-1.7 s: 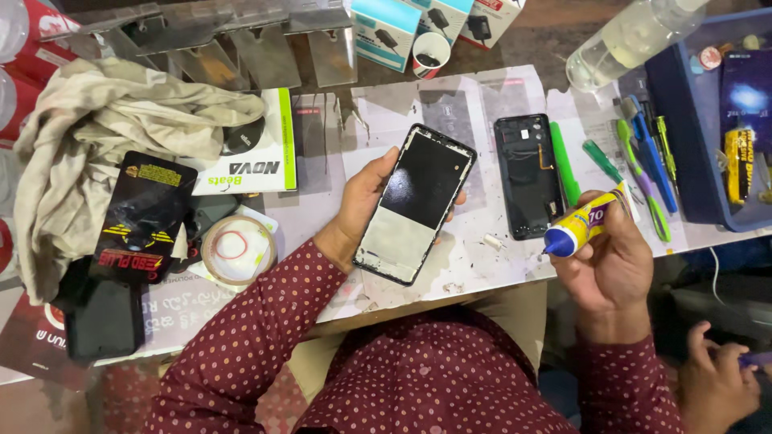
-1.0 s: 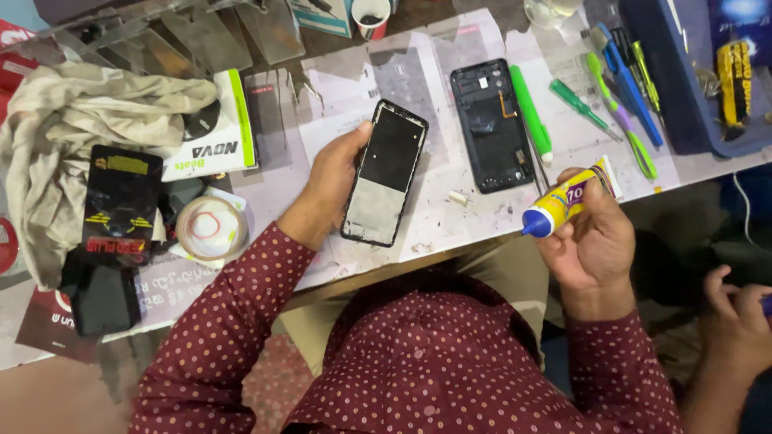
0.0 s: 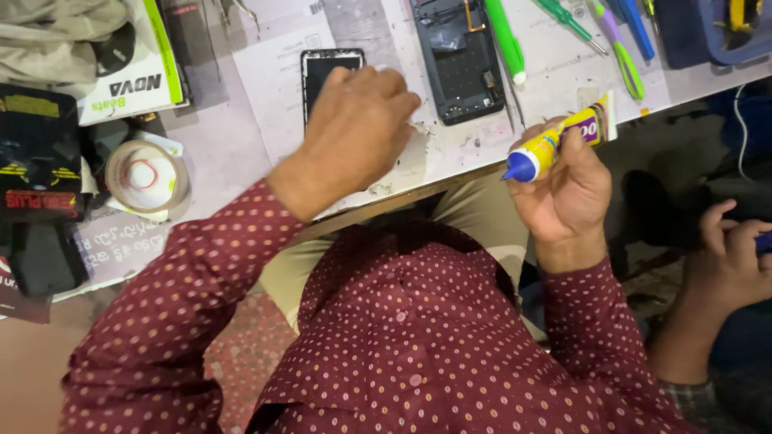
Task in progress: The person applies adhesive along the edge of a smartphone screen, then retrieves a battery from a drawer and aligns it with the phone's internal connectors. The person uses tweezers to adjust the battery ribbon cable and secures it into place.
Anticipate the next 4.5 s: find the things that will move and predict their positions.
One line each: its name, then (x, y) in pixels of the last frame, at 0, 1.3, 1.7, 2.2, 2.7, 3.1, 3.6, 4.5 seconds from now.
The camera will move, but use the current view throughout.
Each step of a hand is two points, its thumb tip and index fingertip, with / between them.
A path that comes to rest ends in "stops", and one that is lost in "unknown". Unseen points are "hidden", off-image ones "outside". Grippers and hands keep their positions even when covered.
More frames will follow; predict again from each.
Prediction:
yellow T7000 glue tube: (560, 141) (441, 82) (437, 86) (434, 87) (436, 90) (435, 92) (431, 96) (426, 101)
small white glue cap: hidden (354, 125) (355, 123) (358, 123) (363, 131) (359, 133) (358, 142) (355, 144)
left hand: (412, 131)/(414, 109) (352, 128)/(361, 125) (352, 126)/(362, 124) (353, 127)/(364, 127) (357, 132)/(364, 138) (353, 133)/(362, 135) (350, 140)/(360, 141) (349, 145)/(357, 150)
right hand: (581, 116)/(548, 120) (451, 82)/(414, 73) (444, 75)/(407, 76) (441, 77)/(402, 82) (445, 79)/(406, 85) (441, 84)/(405, 83) (446, 89)/(406, 91) (430, 95)/(398, 86)

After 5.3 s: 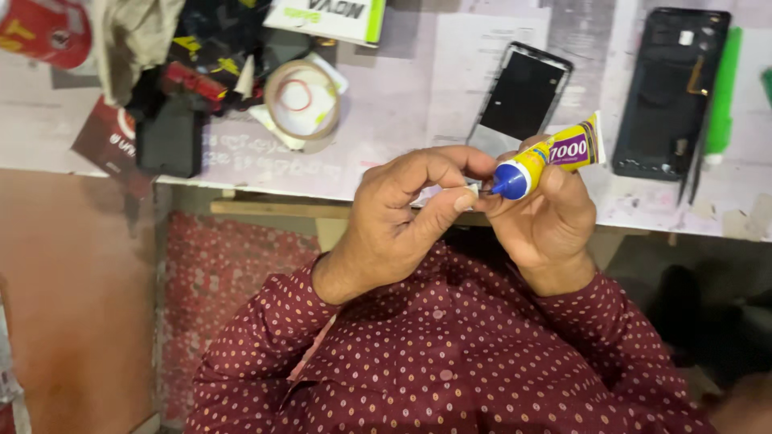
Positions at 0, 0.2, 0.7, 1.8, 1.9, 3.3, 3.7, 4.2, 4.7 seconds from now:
yellow T7000 glue tube: (548, 157) (498, 158) (463, 163) (495, 148) (511, 153) (534, 180) (580, 176) outside (771, 144)
small white glue cap: (472, 189) (448, 192) (430, 191) (428, 187) (425, 186) (440, 174) (454, 178) (534, 202) hidden
left hand: (468, 196)/(461, 195) (442, 202)/(436, 193) (419, 198)/(418, 195) (419, 192)/(416, 192) (416, 192)/(413, 193) (453, 184)/(438, 170) (460, 193)/(459, 186) (541, 209)/(544, 191) (403, 132)/(390, 90)
right hand: (556, 164)/(521, 144) (524, 160)/(489, 139) (504, 149)/(470, 136) (511, 164)/(497, 132) (515, 169)/(516, 136) (503, 182)/(525, 151) (522, 165)/(551, 140) (605, 192)/(602, 171) (733, 156)/(741, 142)

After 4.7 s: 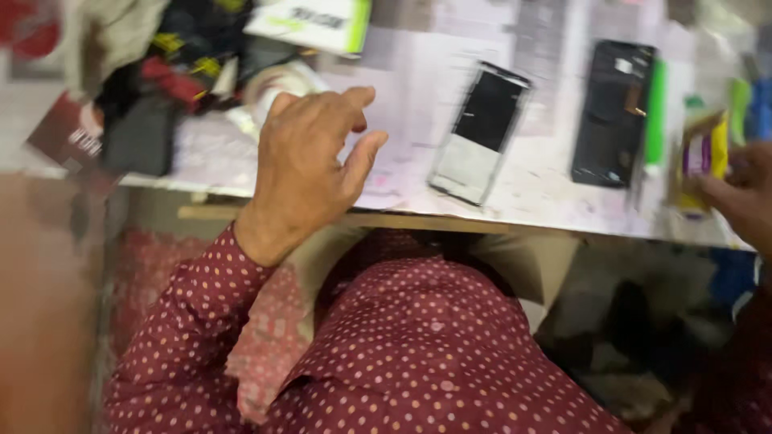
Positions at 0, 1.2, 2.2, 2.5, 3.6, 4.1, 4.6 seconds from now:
yellow T7000 glue tube: (702, 163) (704, 146) stops
wooden drawer: (404, 223) (380, 221) (396, 255) stops
white RD packaging sleeve: hidden hidden (279, 223) (272, 231) (274, 235) (307, 199) (382, 119)
left hand: (384, 133)/(374, 90) (300, 223)/(295, 204) (256, 218)/(258, 184) (250, 225)/(263, 207) (248, 226)/(260, 228) (302, 201)/(314, 145) (355, 97)/(428, 57)
right hand: (670, 172)/(677, 160) (501, 240)/(514, 219) (310, 228)/(293, 182) (317, 235)/(305, 199) (309, 244)/(305, 223) (359, 171)/(353, 158) (464, 135)/(429, 125)

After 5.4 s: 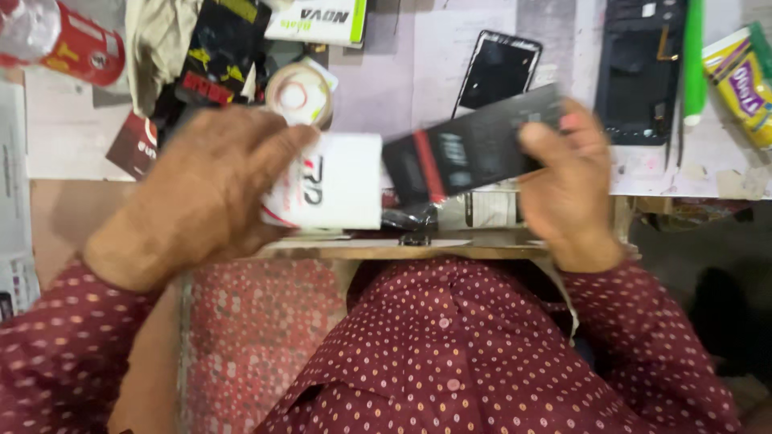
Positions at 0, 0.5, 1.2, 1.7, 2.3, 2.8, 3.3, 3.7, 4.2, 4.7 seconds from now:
white RD packaging sleeve: (302, 178) (348, 229) (371, 219) (380, 195) stops
replacement screen with orange ribbon cable: (475, 146) (509, 138) (588, 101) (502, 183) (556, 207) (599, 84) (702, 15) (605, 96) (608, 86) (610, 70)
left hand: (299, 220)/(312, 129) (336, 260)/(338, 206) (354, 265)/(357, 206) outside/(403, 428) (406, 377)/(467, 237) (482, 189)/(476, 92) (513, 104)/outside (479, 47)/(442, 38) (512, 31)/(467, 84) outside/(523, 24)
right hand: (532, 128)/(540, 109) (566, 112)/(575, 107) (667, 95)/(690, 46) (512, 239)/(527, 251) (578, 246)/(610, 239) (611, 80)/outside (616, 99)/(628, 5) (606, 112)/(562, 92) (618, 96)/(569, 84) (622, 85)/(566, 70)

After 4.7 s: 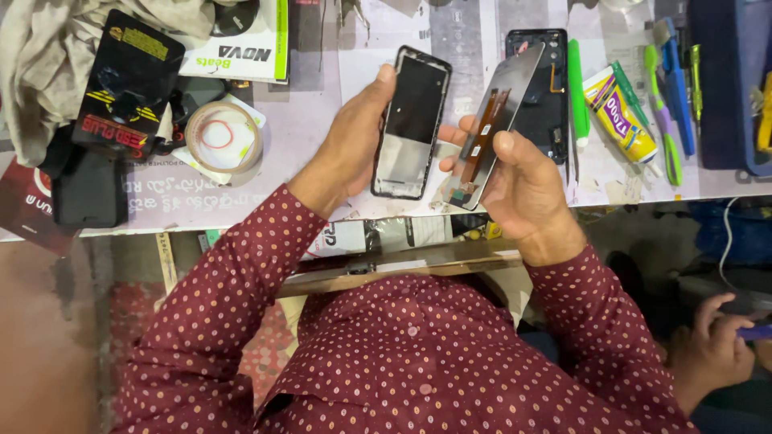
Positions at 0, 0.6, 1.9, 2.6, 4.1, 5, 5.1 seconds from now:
black and silver phone frame: (411, 123) (366, 90) outside outside outside outside outside
replacement screen with orange ribbon cable: (495, 125) (519, 91) (506, 107) (513, 112) (526, 103) (529, 97) (532, 95)
left hand: (382, 70)/(424, 90) (334, 50)/(417, 60) (378, 45)/(412, 17) (398, 68)/(417, 20) stops
right hand: (504, 137)/(463, 125) (530, 122)/(486, 83) (480, 176)/(510, 90) (489, 186)/(521, 80) (503, 183)/(539, 63) stops

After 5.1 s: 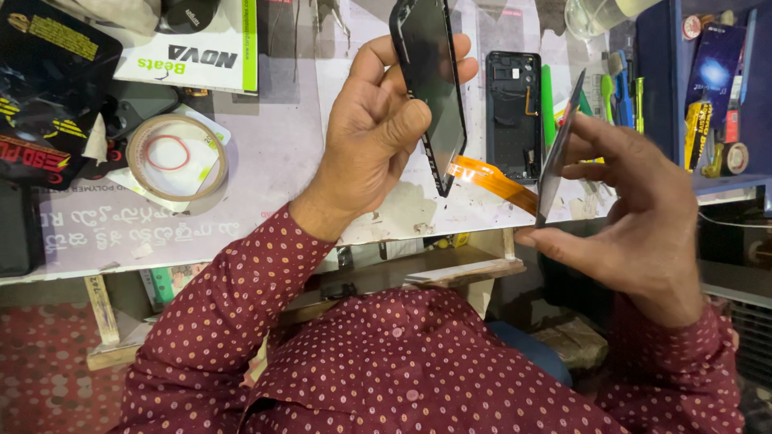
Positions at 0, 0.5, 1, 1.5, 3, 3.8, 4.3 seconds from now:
black and silver phone frame: (432, 84) (434, 87) (432, 86) (437, 86) (448, 89) (438, 84) (440, 86)
replacement screen with orange ribbon cable: (558, 149) (553, 152) (546, 153) (538, 156) (537, 146) (522, 148) (522, 148)
left hand: (417, 116)/(424, 54) (414, 121)/(428, 59) (412, 120)/(426, 54) (427, 124)/(431, 57) (442, 138)/(437, 64) (427, 122)/(429, 54) (430, 123)/(430, 54)
right hand: (520, 235)/(572, 112) (520, 237)/(572, 116) (514, 233)/(556, 117) (512, 235)/(555, 118) (512, 230)/(546, 109) stops

